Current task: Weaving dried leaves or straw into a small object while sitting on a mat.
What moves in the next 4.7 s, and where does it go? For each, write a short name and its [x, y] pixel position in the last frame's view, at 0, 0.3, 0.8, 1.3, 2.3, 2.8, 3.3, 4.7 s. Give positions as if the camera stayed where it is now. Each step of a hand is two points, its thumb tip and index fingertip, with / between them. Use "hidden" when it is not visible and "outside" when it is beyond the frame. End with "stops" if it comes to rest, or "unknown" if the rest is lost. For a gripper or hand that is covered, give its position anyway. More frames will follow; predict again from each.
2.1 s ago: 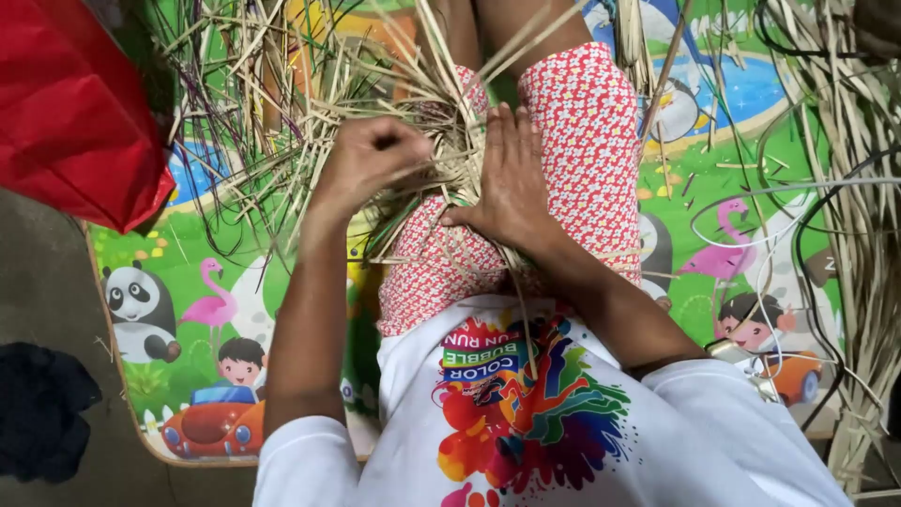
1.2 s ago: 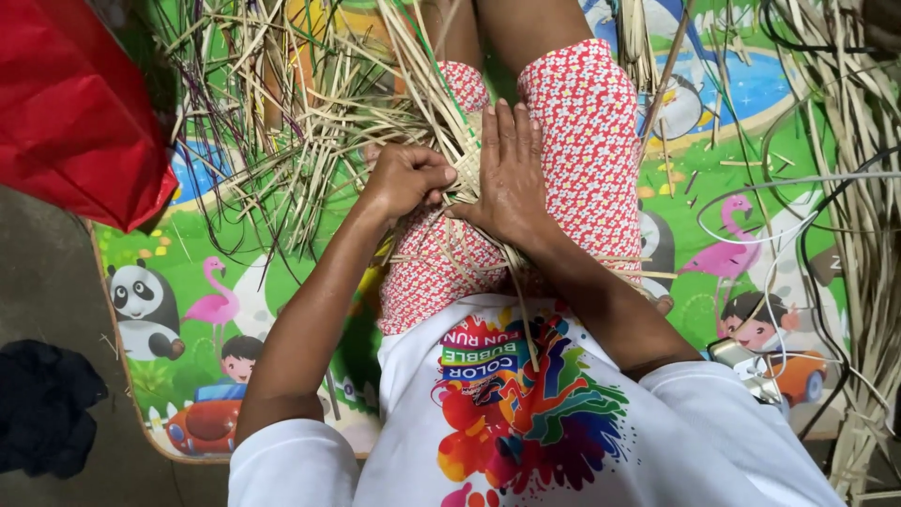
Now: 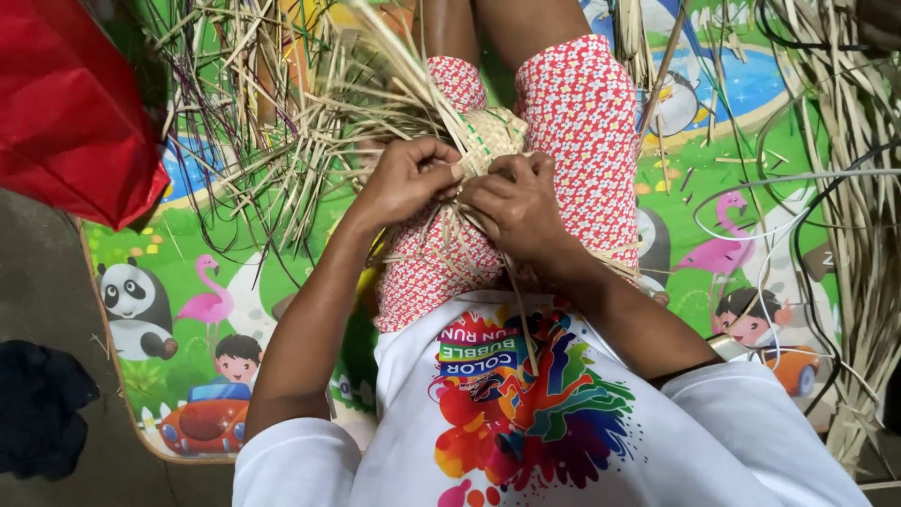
left hand: [453, 173]/[455, 167] [459, 168]/[462, 164] [459, 164]/[463, 165] [462, 169]/[458, 174] [468, 166]/[465, 171] [472, 166]/[467, 159] [465, 158]/[454, 171] [468, 161]/[462, 154]
right hand: [454, 201]/[462, 197] [472, 198]/[483, 187] [487, 191]/[486, 196] [473, 111]/[464, 132] [483, 201]/[488, 202] [505, 132]/[489, 145] [484, 190]/[478, 189] [475, 178]/[487, 195]

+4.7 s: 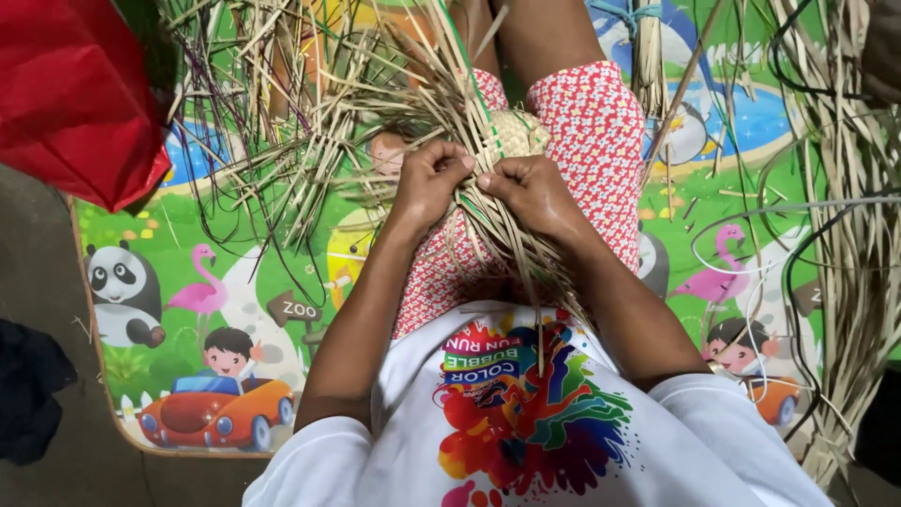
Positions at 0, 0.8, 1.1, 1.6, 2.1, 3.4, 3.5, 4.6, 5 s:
partly woven straw basket: [500, 141] [503, 139] [502, 139] [504, 139] [491, 137] [478, 120] stops
left hand: [476, 166]/[470, 159] [466, 165]/[478, 165] [454, 158]/[459, 146] [472, 166]/[469, 160] [468, 129]/[460, 143] [491, 138]/[483, 145] [491, 146]/[484, 149] [484, 150]/[484, 156] [486, 148]/[483, 156]
right hand: [484, 183]/[494, 201] [489, 170]/[503, 195] [480, 180]/[498, 191] [480, 184]/[497, 199] [540, 255]/[532, 230] [493, 128]/[473, 117] [496, 124]/[477, 117] [480, 117]/[484, 118] [496, 119]/[506, 127]

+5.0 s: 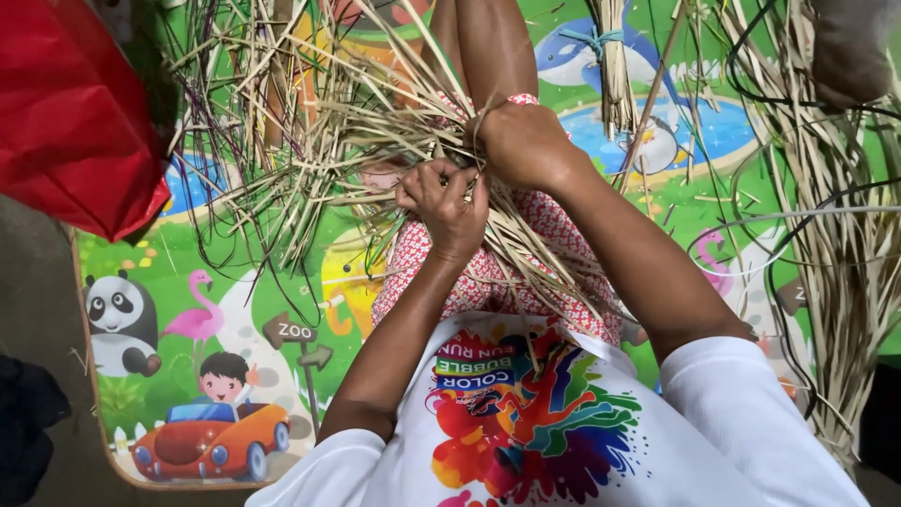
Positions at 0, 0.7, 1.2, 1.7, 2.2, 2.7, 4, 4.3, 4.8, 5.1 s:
partly woven straw basket: [467, 148] [461, 135] [464, 119] [470, 134] [466, 139] [485, 145] [464, 156] [462, 155] [475, 152] [473, 146]
left hand: [477, 171]/[475, 179] [470, 179]/[471, 178] [472, 151]/[463, 141] [471, 142]/[452, 142] [472, 144]/[458, 141] [462, 157]/[462, 163] [445, 178]/[445, 172] stops
right hand: [486, 144]/[495, 151] [487, 134]/[485, 138] [472, 124]/[478, 123] [479, 123]/[464, 126] [471, 147]/[460, 139] [414, 197]/[406, 193] [435, 200]/[475, 111] [440, 201]/[474, 112] [457, 167]/[475, 116] [454, 191]/[460, 184]

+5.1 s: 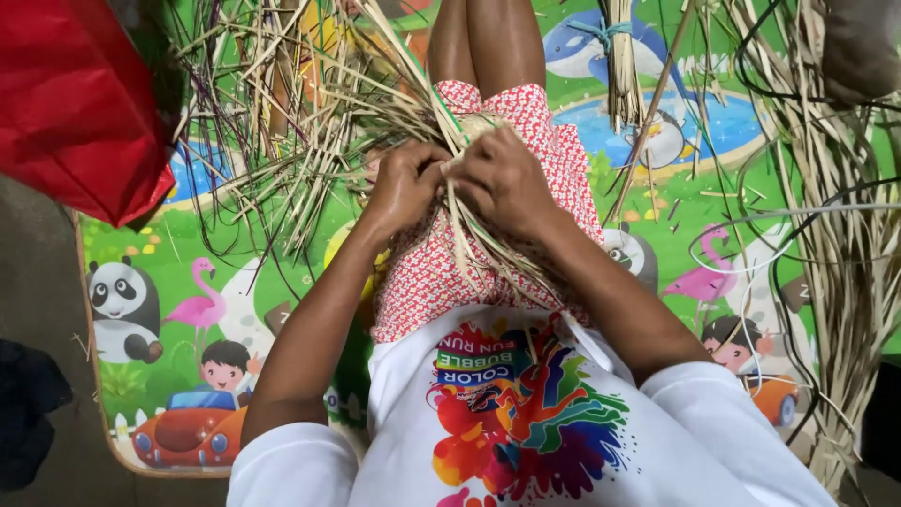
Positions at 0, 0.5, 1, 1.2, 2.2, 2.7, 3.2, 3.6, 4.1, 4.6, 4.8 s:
partly woven straw basket: [470, 137] [480, 147] [481, 142] [470, 155] [481, 143] [468, 156] [465, 161] [474, 143] [476, 137] stops
left hand: [439, 166]/[448, 162] [448, 168]/[454, 165] [452, 171]/[456, 167] [466, 180]/[472, 178] [455, 164]/[451, 171] [468, 168]/[466, 178] [453, 162]/[440, 177] [456, 163]/[447, 172] [456, 150]/[445, 168] [439, 172]/[439, 164] [444, 167]/[440, 166]
right hand: [450, 182]/[456, 175] [480, 197]/[482, 188] [475, 193]/[472, 193] [454, 145]/[461, 156] [481, 199]/[473, 198] [459, 150]/[471, 169] [461, 144]/[454, 137] [475, 196]/[468, 193] [456, 172]/[475, 185] [464, 172]/[473, 185] [461, 176]/[466, 183]

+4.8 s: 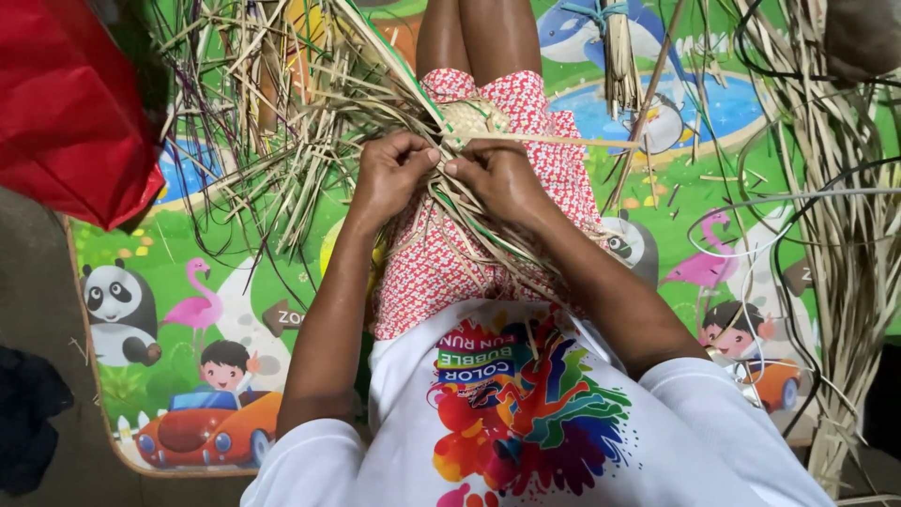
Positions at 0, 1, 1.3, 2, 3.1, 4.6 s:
left hand: [440, 159]/[435, 158] [436, 159]/[438, 154] [442, 152]/[443, 151] [449, 150]/[440, 138] [449, 145]/[444, 150] [455, 141]/[451, 121]
right hand: [457, 168]/[463, 175] [464, 154]/[467, 158] [465, 156]/[467, 163] [466, 156]/[468, 162] [464, 176]/[465, 168] [476, 156]/[473, 153]

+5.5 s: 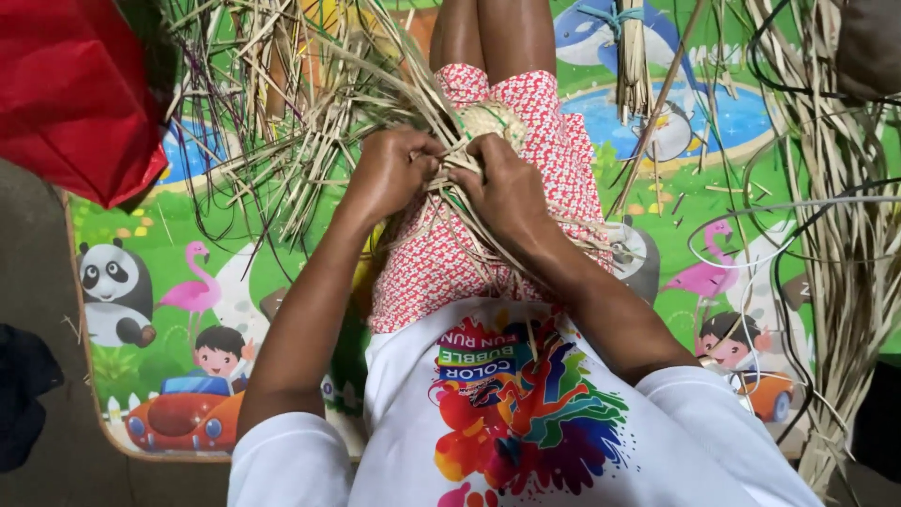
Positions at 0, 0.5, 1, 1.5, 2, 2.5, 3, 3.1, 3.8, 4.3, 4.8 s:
partly woven straw basket: [481, 132] [478, 131] [466, 118] [468, 150] [479, 160] [467, 165] [497, 148] [497, 150] [501, 148] [486, 143] [485, 143]
left hand: [433, 168]/[442, 156] [444, 155]/[443, 154] [442, 159]/[442, 156] [448, 148]/[445, 145] [459, 164]/[458, 158] [461, 174]/[468, 169] [466, 166]/[467, 163] [466, 166]/[467, 163] [473, 175]/[478, 170] [468, 176]/[469, 166] [476, 164]/[469, 161]
right hand: [450, 175]/[473, 152] [455, 170]/[467, 171] [458, 178]/[473, 181] [463, 194]/[491, 109] [451, 219]/[498, 111] [462, 162]/[464, 154] [467, 199]/[470, 203] [466, 207]/[469, 211] [487, 187]/[486, 190] [484, 167]/[488, 184] [471, 171]/[469, 153]

